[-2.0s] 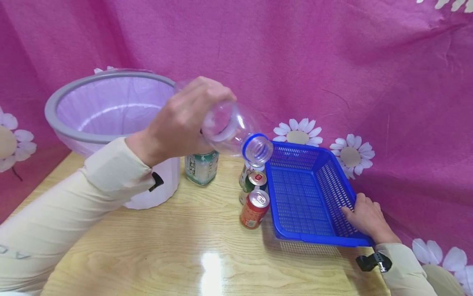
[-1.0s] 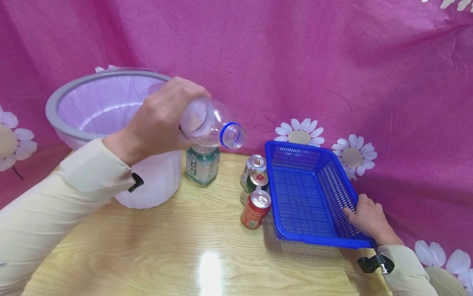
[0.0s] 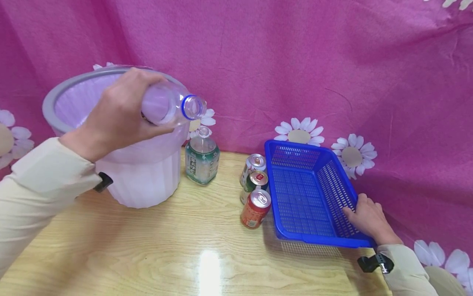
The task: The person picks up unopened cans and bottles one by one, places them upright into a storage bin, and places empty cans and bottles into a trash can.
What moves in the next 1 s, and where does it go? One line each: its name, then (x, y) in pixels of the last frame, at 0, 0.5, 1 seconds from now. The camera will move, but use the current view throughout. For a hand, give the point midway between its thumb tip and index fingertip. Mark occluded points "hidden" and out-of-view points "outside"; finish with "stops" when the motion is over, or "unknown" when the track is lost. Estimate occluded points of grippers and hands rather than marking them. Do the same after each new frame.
clear plastic bottle with blue neck ring: (156, 104) (147, 97) hidden
left hand: (177, 104) (165, 100) unknown

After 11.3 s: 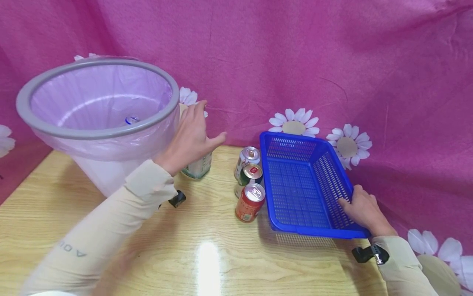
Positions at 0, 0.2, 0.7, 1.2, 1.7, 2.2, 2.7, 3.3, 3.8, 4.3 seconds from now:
clear bottle with green label: (198, 162) (198, 162) (198, 162) (198, 162) (198, 162) (198, 162) (198, 162) (201, 149) stops
left hand: (219, 118) (217, 120) (210, 122) (206, 123) (204, 128) (204, 130) (207, 131) (206, 134) stops

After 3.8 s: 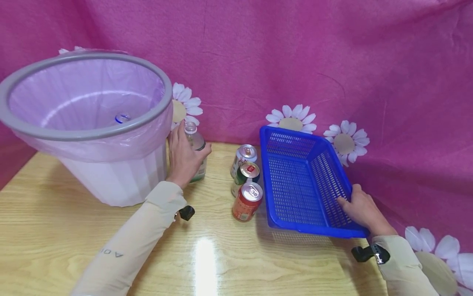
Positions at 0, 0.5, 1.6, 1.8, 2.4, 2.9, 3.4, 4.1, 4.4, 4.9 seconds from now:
clear bottle with green label: (194, 153) (193, 154) (191, 155) (191, 156) (191, 162) (190, 164) (188, 164) (189, 166) (188, 166) (191, 158)
left hand: (201, 133) (201, 133) (204, 139) (205, 139) (205, 143) (206, 146) (205, 147) (207, 146) (209, 144) (215, 138)

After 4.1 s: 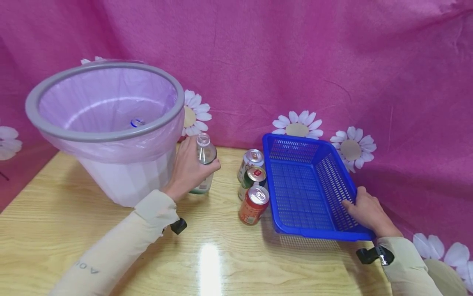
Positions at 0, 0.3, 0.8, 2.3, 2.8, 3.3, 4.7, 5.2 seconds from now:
clear bottle with green label: (203, 165) (204, 163) (210, 155) (221, 131) (225, 124) (227, 119) (227, 104) (211, 90)
left hand: (216, 149) (218, 147) (223, 142) (235, 116) (238, 112) (241, 109) (243, 98) (227, 84)

